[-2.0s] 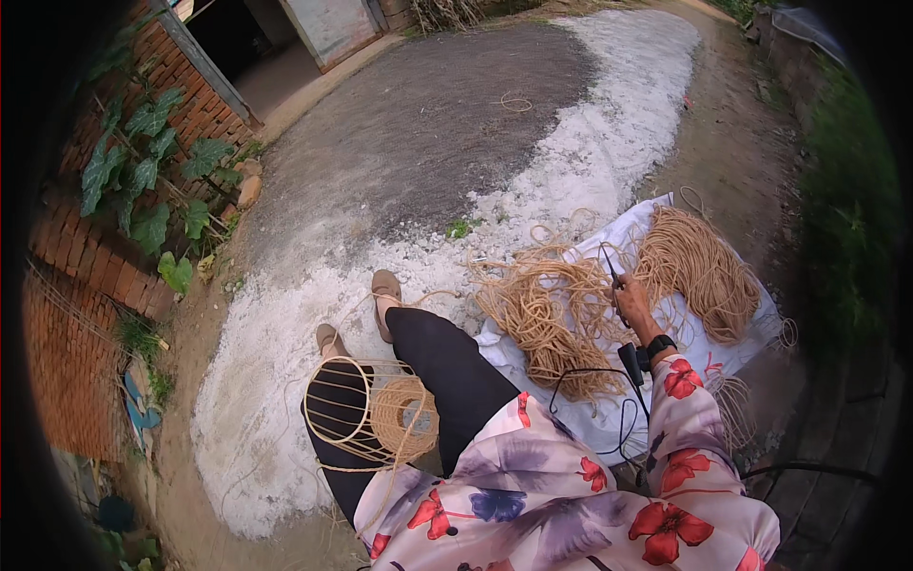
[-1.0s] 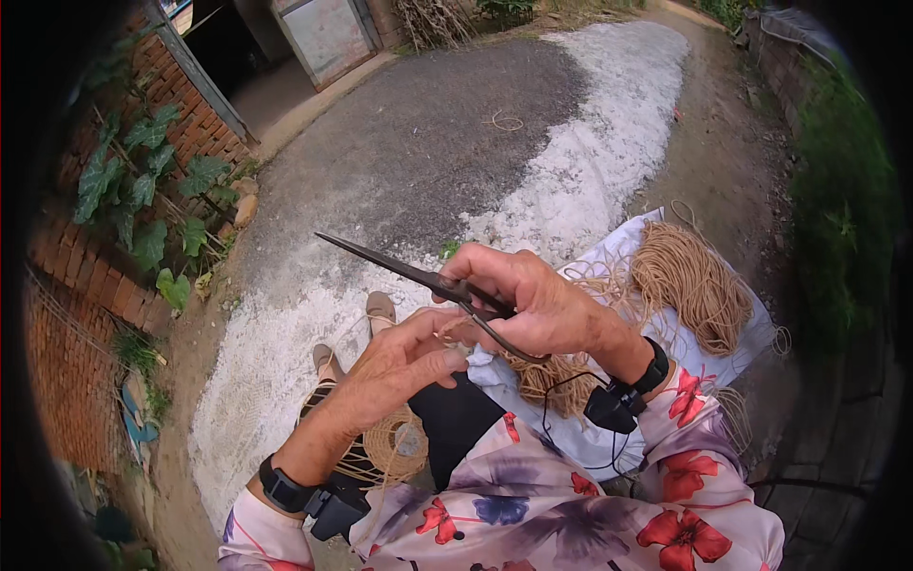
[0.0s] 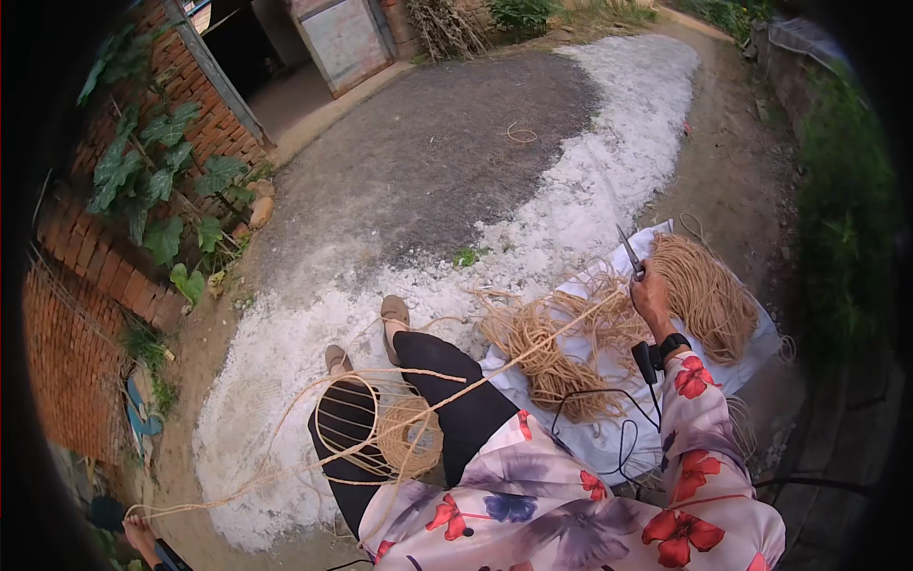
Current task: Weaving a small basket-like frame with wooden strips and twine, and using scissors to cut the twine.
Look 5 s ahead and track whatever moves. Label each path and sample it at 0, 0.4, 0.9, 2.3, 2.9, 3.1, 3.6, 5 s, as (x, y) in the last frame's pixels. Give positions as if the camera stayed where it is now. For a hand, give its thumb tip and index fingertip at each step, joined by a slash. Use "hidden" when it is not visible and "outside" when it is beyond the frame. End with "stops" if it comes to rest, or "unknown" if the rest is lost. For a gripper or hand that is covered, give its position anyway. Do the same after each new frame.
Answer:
black metal scissors: (636, 266) (668, 253) (525, 377) (620, 220) (302, 259) (232, 391) (300, 272) (646, 290)
tan twine strand: (414, 418) (432, 435) (424, 454) (383, 331) (254, 402) (234, 428) (219, 466) (233, 469)
left hand: (113, 513)/(122, 513) (126, 523)/(137, 524) (351, 506)/(336, 471) (152, 441)/(158, 441) (188, 413)/(201, 411) (222, 425)/(239, 423) (145, 506)/(156, 507) (136, 543)/(130, 537)
right hand: (637, 279)/(642, 271) (664, 264)/(666, 259) (526, 398)/(517, 383) (616, 237)/(620, 231) (320, 297)/(306, 272) (249, 429)/(241, 406) (295, 277)/(309, 278) (632, 287)/(634, 289)

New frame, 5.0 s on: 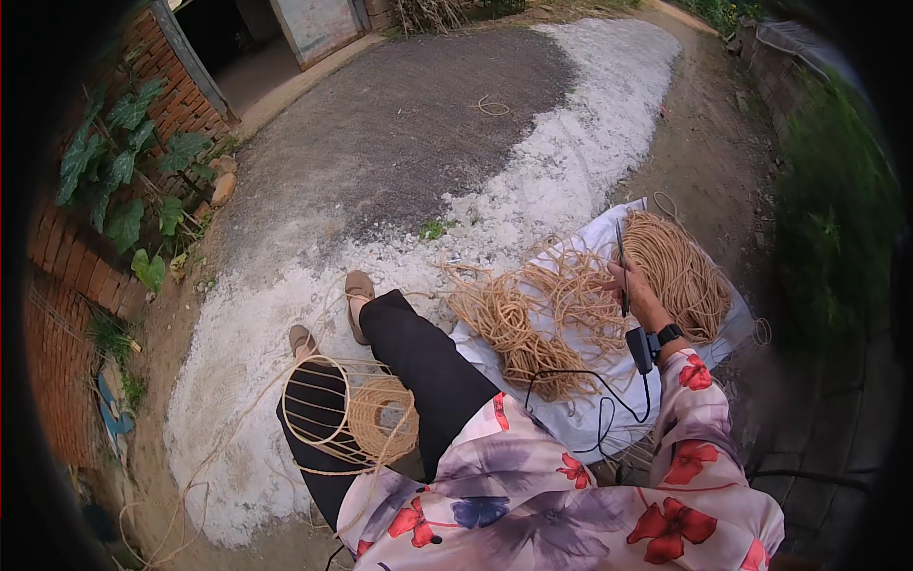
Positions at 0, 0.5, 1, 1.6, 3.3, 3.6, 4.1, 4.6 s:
black metal scissors: (623, 267) (542, 313) (407, 347) (586, 266) (694, 88) (726, 82) (707, 102) (723, 161)
tan twine strand: hidden hidden (383, 368) (368, 369) (462, 351) (483, 404) (460, 407) (478, 365)
right hand: (610, 264)/(611, 266) (549, 325)/(547, 314) (435, 362)/(417, 332) (583, 281)/(587, 268) (703, 109)/(710, 92) (713, 88)/(717, 79) (692, 105)/(697, 100) (716, 165)/(723, 158)

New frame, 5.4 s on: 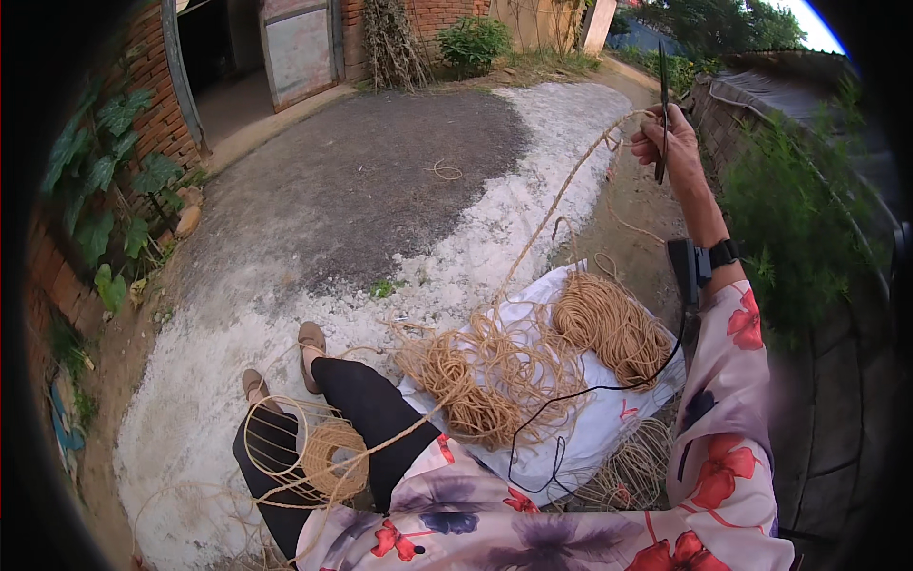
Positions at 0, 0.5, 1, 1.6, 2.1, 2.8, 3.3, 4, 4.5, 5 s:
black metal scissors: (665, 114) (596, 161) (340, 266) (237, 432) (380, 396) (424, 412) (428, 405) (425, 416) (500, 342) (507, 367)
tan twine strand: (442, 404) (397, 457) (158, 444) (202, 427) (337, 392) (360, 391) (324, 386) (361, 405) (400, 447) (145, 414)
left hand: (133, 556)/(137, 553) (124, 528)/(131, 529) (111, 491)/(126, 499) (228, 478)/(183, 413) (344, 452)/(349, 453) (353, 450)/(354, 456) (343, 449)/(349, 455) (362, 471)/(365, 474) (386, 496)/(378, 486) (97, 484)/(104, 487)
right hand: (645, 134)/(646, 121) (594, 170)/(589, 165) (323, 309)/(337, 272) (260, 475)/(246, 424) (383, 432)/(388, 396) (428, 436)/(425, 431) (434, 426)/(426, 427) (431, 438)/(437, 434) (500, 356)/(513, 361) (515, 384)/(511, 368)

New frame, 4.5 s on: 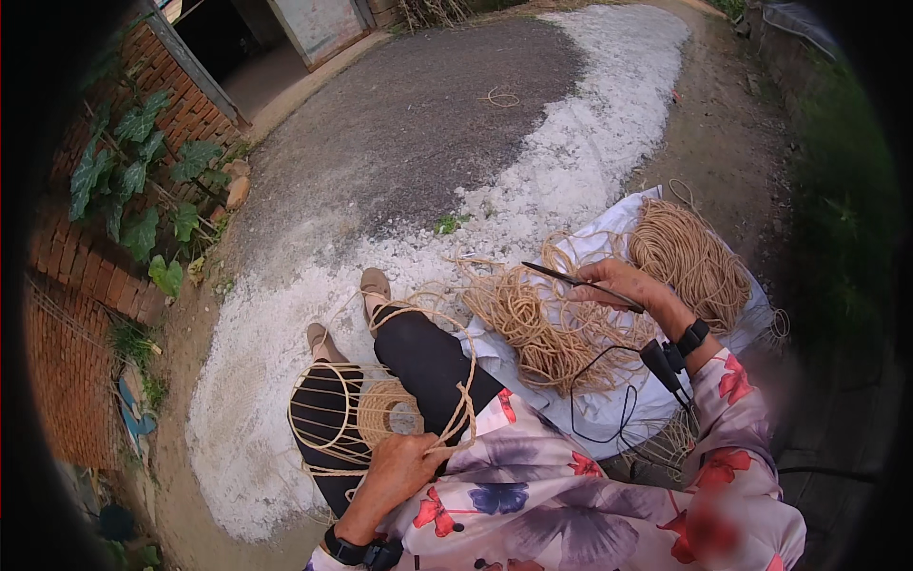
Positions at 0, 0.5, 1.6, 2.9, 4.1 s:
black metal scissors: (573, 281) (584, 305) (434, 414) (386, 326) (739, 176)
tan twine strand: (464, 400) (208, 387) hidden hidden hidden
tan twine strand: hidden hidden (477, 360) (404, 366) (489, 353)
left hand: (445, 453)/(438, 442) (161, 464)/(168, 465) (404, 417)/(421, 409) (400, 388)/(406, 390) (310, 492)/(289, 458)
right hand: (574, 298)/(588, 302) (592, 324)/(588, 306) (467, 419)/(447, 394) (429, 336)/(418, 311) (736, 156)/(732, 153)

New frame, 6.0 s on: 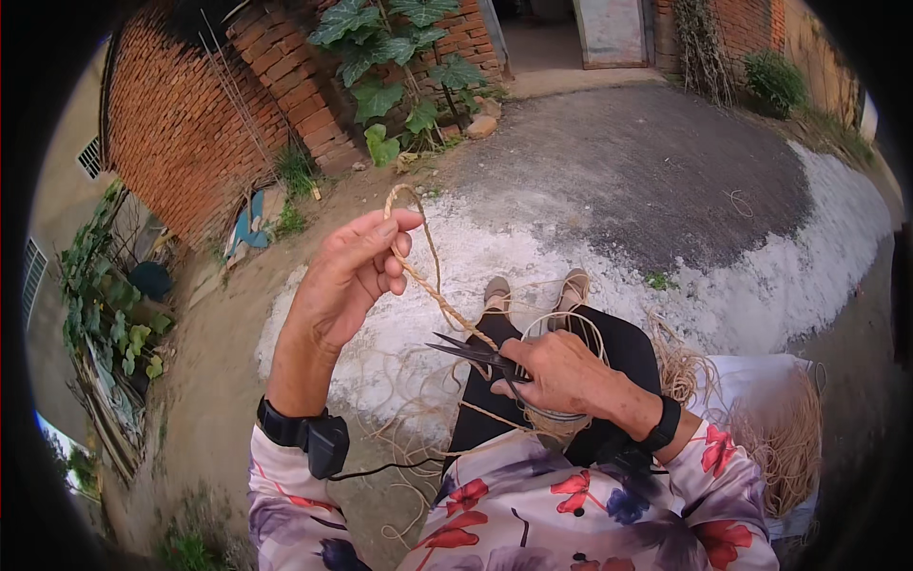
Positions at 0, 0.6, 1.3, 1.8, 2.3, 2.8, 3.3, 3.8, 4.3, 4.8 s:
black metal scissors: (496, 361) (748, 429) (726, 423) (710, 339) (811, 368) (820, 380) (703, 380) (757, 338) (866, 303) (887, 239)
tan twine strand: (435, 295) (369, 359) hidden hidden hidden hidden hidden hidden hidden hidden
tan twine strand: hidden hidden hidden (683, 347) (667, 305) (615, 347) (568, 409) (557, 396) (653, 369) (665, 396)
left hand: (393, 226)/(413, 222) (315, 335)/(317, 336) (469, 313)/(463, 303) (678, 400)/(672, 373) (315, 210)/(323, 222) (205, 273)/(215, 275) (183, 325)/(176, 324) (192, 378)/(185, 364) (222, 376)/(217, 372) (227, 349)/(231, 350)
right hand: (508, 386)/(521, 355) (737, 432)/(746, 435) (717, 417)/(723, 417) (688, 372)/(694, 341) (804, 360)/(808, 352) (818, 383)/(821, 381) (687, 397)/(691, 381) (743, 352)/(752, 339) (854, 298)/(860, 296) (873, 231)/(879, 228)

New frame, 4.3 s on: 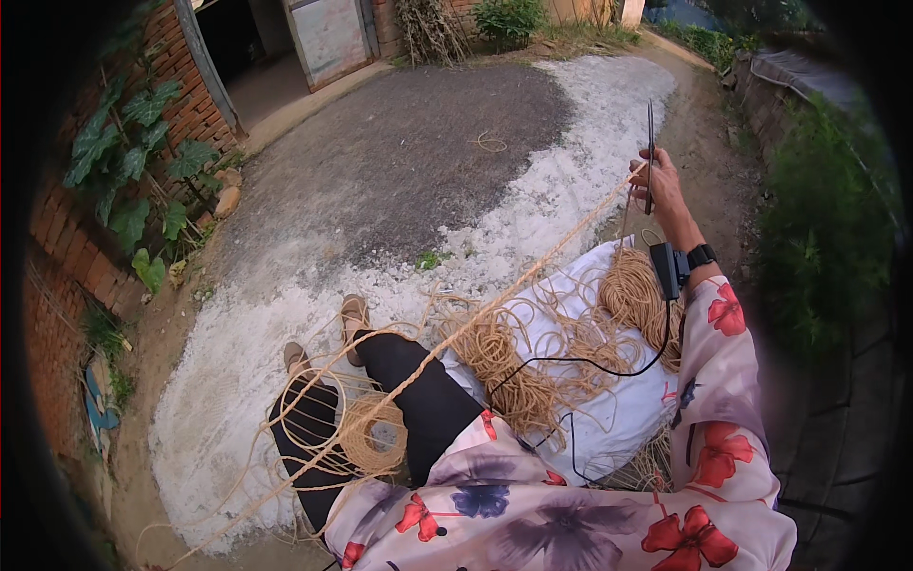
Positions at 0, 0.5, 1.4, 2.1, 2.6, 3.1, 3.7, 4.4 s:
black metal scissors: (651, 157) (647, 84) (271, 464) (462, 340) (409, 364) (576, 334) (571, 326) (522, 316)
tan twine strand: (421, 367) (438, 392) (154, 478) (423, 443) (432, 440) (126, 303) hidden hidden
left hand: outside (145, 548)/(148, 546) unknown
right hand: (631, 161)/(640, 154) (623, 87)/(633, 80) (299, 468)/(282, 445) (461, 363)/(452, 344) (411, 418)/(392, 377) (575, 350)/(575, 338) (573, 340)/(575, 329) (525, 335)/(526, 319)

